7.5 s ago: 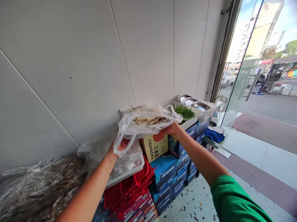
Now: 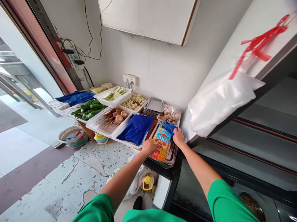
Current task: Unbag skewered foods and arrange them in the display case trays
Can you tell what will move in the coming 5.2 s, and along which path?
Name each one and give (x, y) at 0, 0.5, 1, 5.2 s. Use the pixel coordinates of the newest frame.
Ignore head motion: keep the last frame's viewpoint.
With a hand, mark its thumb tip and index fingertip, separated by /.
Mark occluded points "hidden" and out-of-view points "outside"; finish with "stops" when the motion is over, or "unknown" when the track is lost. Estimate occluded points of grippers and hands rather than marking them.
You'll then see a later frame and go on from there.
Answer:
small crumpled blue cloth: (169, 128) (164, 131) (163, 130) (192, 121)
orange and blue food packet: (161, 144) (160, 146) (158, 148) (187, 128)
stack of steel trays: (167, 157) (167, 157) (167, 157) (175, 191)
right hand: (174, 136)/(174, 131) (167, 143)/(166, 138) (165, 142)/(162, 134) outside

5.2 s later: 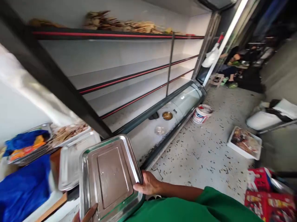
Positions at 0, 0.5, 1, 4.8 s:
stack of steel trays: (110, 179) (209, 158) (227, 130) (206, 83)
right hand: (142, 187)/(143, 184) (230, 171)/(228, 165) (242, 134)/(238, 137) (214, 79)/(213, 80)

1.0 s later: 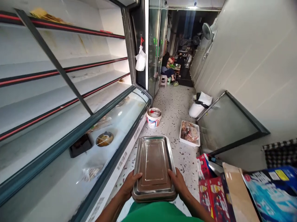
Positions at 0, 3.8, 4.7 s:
stack of steel trays: (154, 166) (138, 96) (121, 106)
right hand: (169, 169)/(169, 169) (145, 90)/(146, 91) (134, 88)/(137, 89)

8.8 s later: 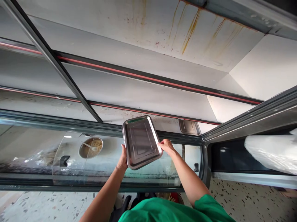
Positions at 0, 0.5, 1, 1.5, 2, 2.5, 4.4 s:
stack of steel trays: (142, 142) (140, 144) (138, 143) (137, 142) (136, 142) (137, 141) (96, 174)
steel tray: hidden (160, 129) (163, 126) (166, 124) stops
left hand: (125, 145)/(135, 143) (128, 143)/(136, 144) (125, 145)/(132, 146) (122, 144)/(131, 145) (122, 144)/(131, 145) (122, 145)/(132, 146) (76, 184)/(87, 180)
right hand: (158, 144)/(160, 146) (172, 133)/(173, 134) unknown

